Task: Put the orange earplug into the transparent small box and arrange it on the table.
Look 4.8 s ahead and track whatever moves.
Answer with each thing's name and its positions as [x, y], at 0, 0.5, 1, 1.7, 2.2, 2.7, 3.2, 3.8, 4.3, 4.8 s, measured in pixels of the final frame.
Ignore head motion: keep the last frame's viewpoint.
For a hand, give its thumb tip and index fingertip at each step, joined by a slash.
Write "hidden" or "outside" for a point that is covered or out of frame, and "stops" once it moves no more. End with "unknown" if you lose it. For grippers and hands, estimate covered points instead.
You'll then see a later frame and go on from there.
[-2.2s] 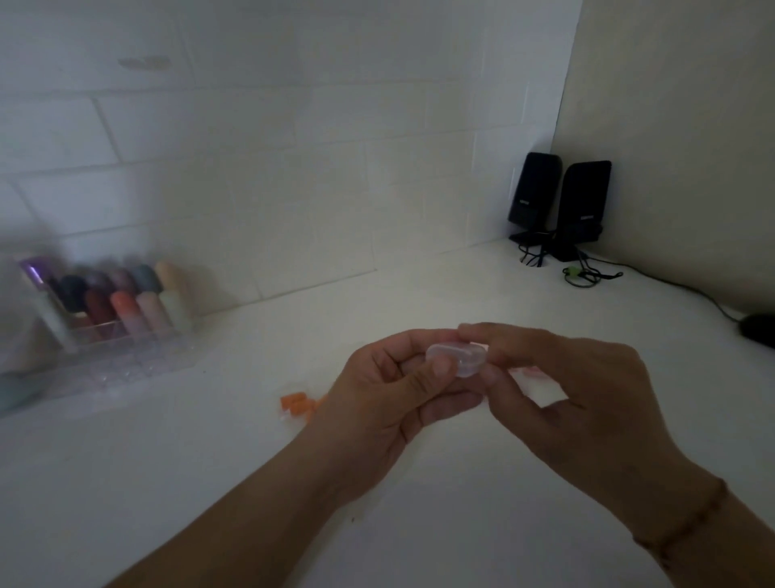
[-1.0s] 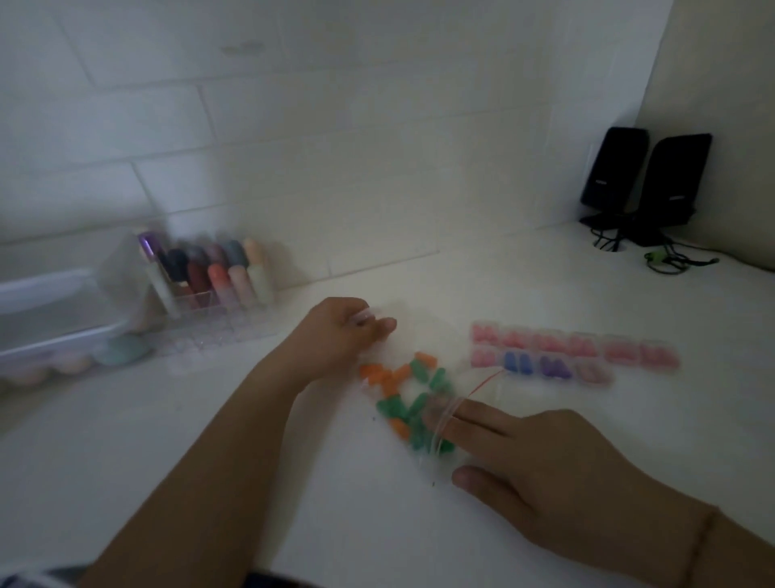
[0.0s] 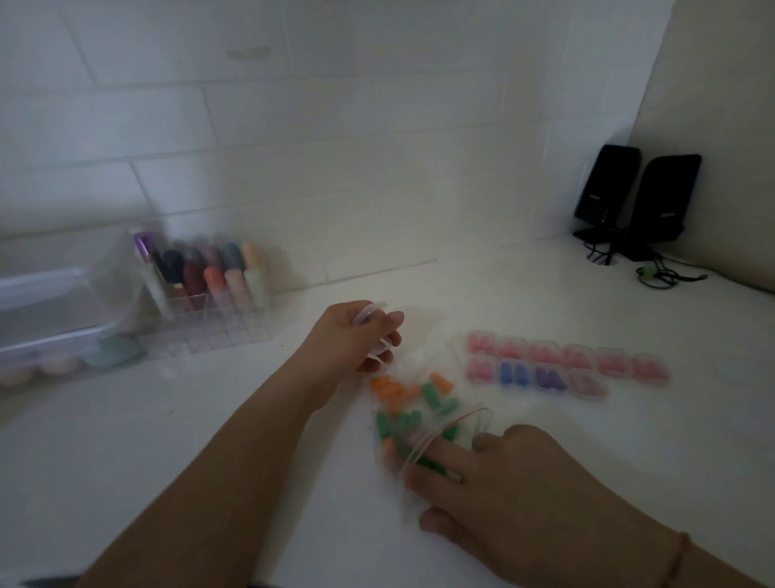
small transparent box: [373, 330] [373, 332] [377, 324] [447, 348] [476, 352] [372, 318] [381, 324] [395, 327] [458, 332] [471, 339]
clear zip bag of earplugs: [424, 419] [425, 427] [427, 428] [484, 430] [484, 430] [464, 427] [443, 423] [445, 426] [486, 450] [486, 450]
orange foam earplug: hidden hidden [428, 434] [567, 344] [464, 380] [373, 328] [382, 333] [394, 337] [469, 340] [491, 348]
orange foam earplug: hidden hidden hidden hidden hidden hidden hidden [424, 413] [533, 339] [520, 337]
left hand: [401, 312]/[396, 333] [400, 314]/[392, 338] [368, 257]/[391, 306] [423, 294]/[475, 331] [447, 319]/[506, 366] [347, 284]/[399, 301] [349, 289]/[404, 309] [360, 287]/[419, 314] [451, 294]/[467, 303] [467, 312]/[479, 320]
right hand: [424, 521]/[401, 469] [423, 532]/[425, 495] [449, 504]/[427, 467] [587, 395]/[560, 358] [475, 398]/[460, 388] [528, 459]/[509, 458] [466, 446]/[434, 439] [451, 450]/[414, 420] [547, 335]/[524, 328] [486, 353]/[492, 323]

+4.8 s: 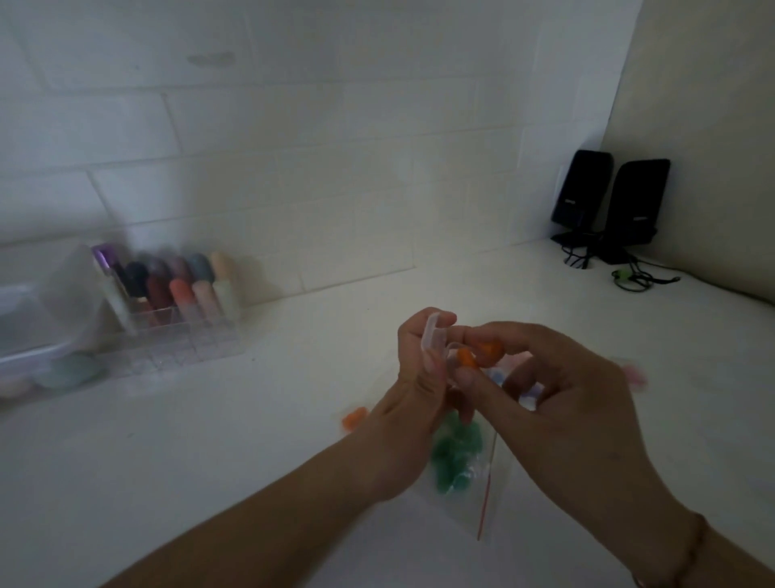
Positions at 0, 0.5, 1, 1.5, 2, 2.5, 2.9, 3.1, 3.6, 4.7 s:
small transparent box: [446, 349] [449, 349] [447, 366] [455, 379] [459, 390] [619, 369] [602, 393] stops
small transparent box: hidden hidden hidden hidden hidden hidden hidden hidden [712, 372] [497, 363]
orange foam earplug: [465, 358] [455, 375] [441, 381] [446, 387] [449, 395] [613, 370] [597, 394] stops
orange foam earplug: [488, 348] [478, 363] [484, 354] [464, 384] [462, 392] [625, 370] [610, 396] stops
left hand: [441, 321]/[452, 329] [466, 335]/[475, 327] [443, 328]/[473, 330] [444, 329]/[495, 346] [465, 391]/[457, 304] [506, 390]/[513, 375] [578, 374]/[589, 372] [640, 348]/[644, 337] [686, 376]/[728, 358] [502, 385]/[499, 316]
right hand: [453, 366]/[460, 334] [452, 380]/[449, 347] [501, 364]/[481, 350] [478, 385]/[459, 377] [473, 394]/[462, 394] [607, 361]/[620, 374] [600, 365]/[630, 376] [720, 301]/[739, 319] outside [533, 362]/[525, 361]

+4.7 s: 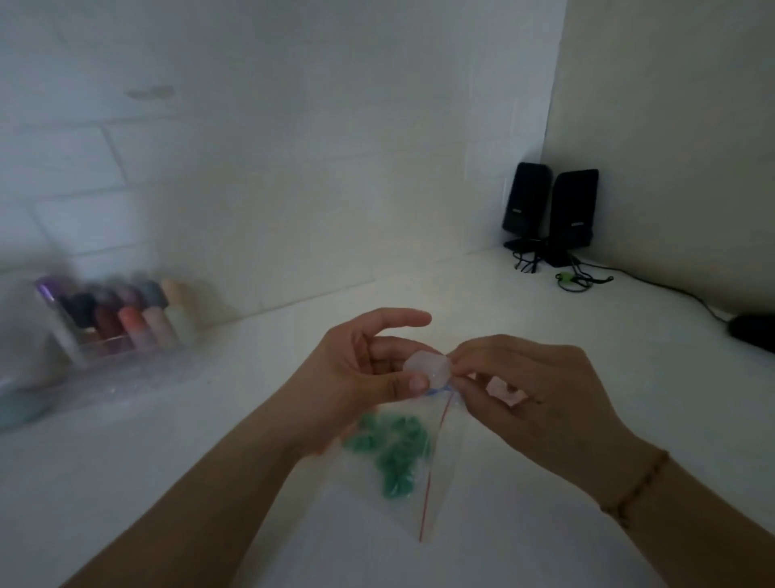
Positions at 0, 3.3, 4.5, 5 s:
small transparent box: [427, 370] [364, 352] [412, 357] hidden
clear zip bag of earplugs: [395, 449] [396, 472] [418, 479] [418, 479]
orange foam earplug: hidden [388, 491] [414, 380] hidden
left hand: [431, 391]/[430, 326] [365, 331]/[383, 334] [416, 336]/[440, 336] unknown
right hand: [457, 367]/[454, 367] [370, 496]/[358, 468] [401, 387]/[411, 391] unknown

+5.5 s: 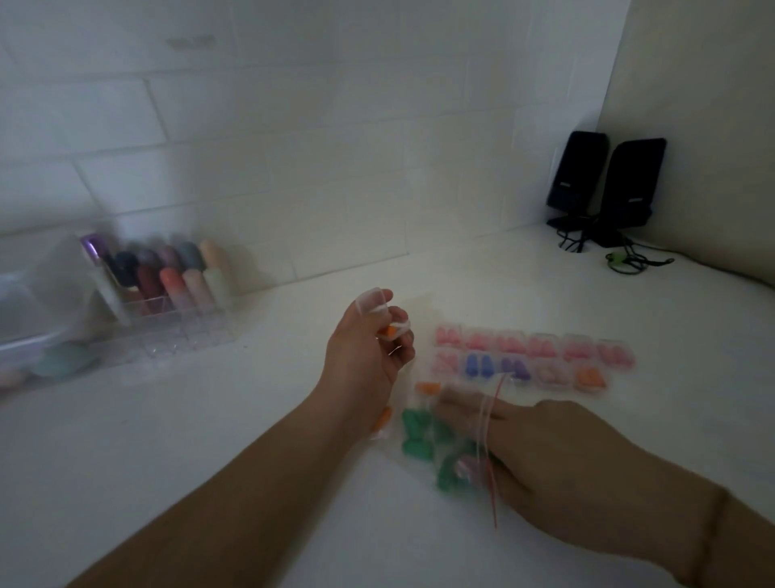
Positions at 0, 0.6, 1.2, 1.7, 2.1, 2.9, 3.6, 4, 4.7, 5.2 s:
small transparent box: hidden [384, 320] [389, 321] [391, 319] [395, 318] [392, 303] [449, 342] [469, 358] [482, 359] [553, 330]
clear zip bag of earplugs: [447, 439] [435, 418] [436, 418] [443, 418] [442, 426] [465, 441] stops
orange foam earplug: hidden [392, 335] [394, 336] [398, 333] [400, 336] [421, 346] [444, 356] [459, 371] [473, 364] [546, 336]
orange foam earplug: [427, 389] [418, 383] [421, 384] [433, 417] [448, 429] [551, 330] [530, 325] [486, 364] [486, 362] [556, 336]

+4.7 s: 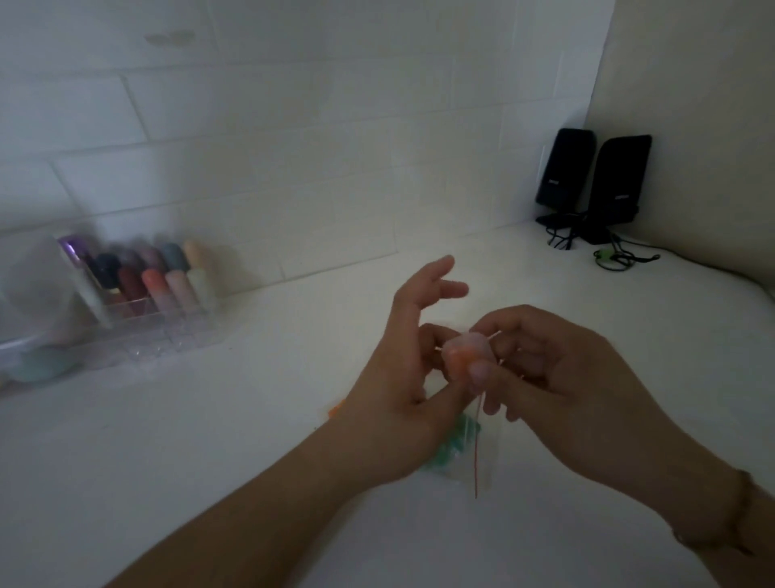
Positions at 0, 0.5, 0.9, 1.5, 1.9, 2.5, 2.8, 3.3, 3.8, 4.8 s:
small transparent box: [467, 358] [560, 326] [609, 372] [604, 378] stops
small transparent box: hidden hidden hidden hidden [726, 325] [533, 300] [490, 315] [487, 326] [494, 328] [335, 276]
orange foam earplug: [459, 363] [553, 333] [607, 378] [598, 380] stops
orange foam earplug: [472, 360] [566, 332] [619, 381] [610, 381] stops
left hand: [482, 369]/[456, 265] [571, 350]/[559, 290] [638, 377]/[626, 351] [685, 319]/[758, 305] [721, 324]/[737, 316] [543, 289]/[540, 274] [472, 302]/[495, 304] [489, 325]/[496, 313] [477, 313]/[511, 311] [348, 260]/[357, 256]
right hand: [471, 366]/[465, 339] [576, 321]/[562, 324] outside outside outside [533, 314]/[530, 272] [506, 328]/[504, 304] [499, 345]/[503, 297] [511, 335]/[503, 315] [509, 396]/[518, 417]

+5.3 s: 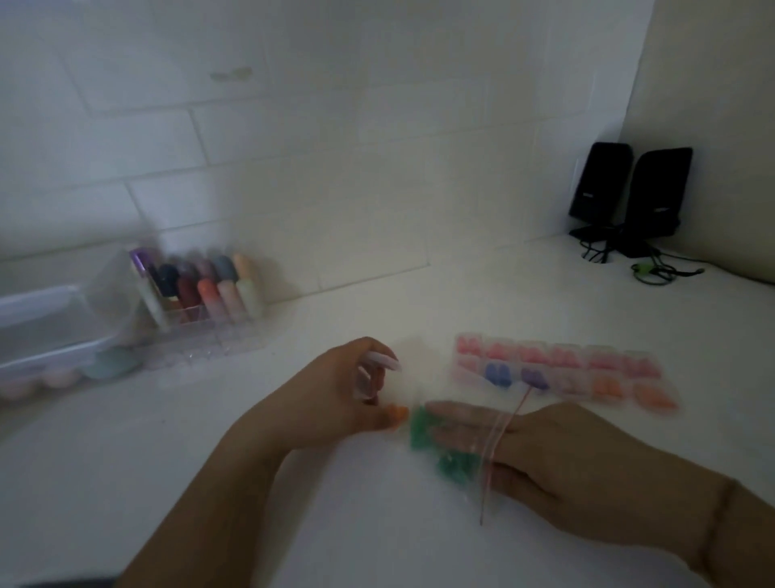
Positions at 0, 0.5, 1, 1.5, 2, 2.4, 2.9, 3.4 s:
small transparent box: [381, 317] [387, 349] [393, 382] [388, 376] [384, 373] [376, 368] [371, 341] [391, 337]
clear zip bag of earplugs: [472, 435] [464, 429] [457, 424] [455, 429] [457, 428] [466, 418] [470, 442] [470, 442]
orange foam earplug: [398, 415] hidden hidden hidden [432, 416] [446, 400] [571, 411] [408, 344]

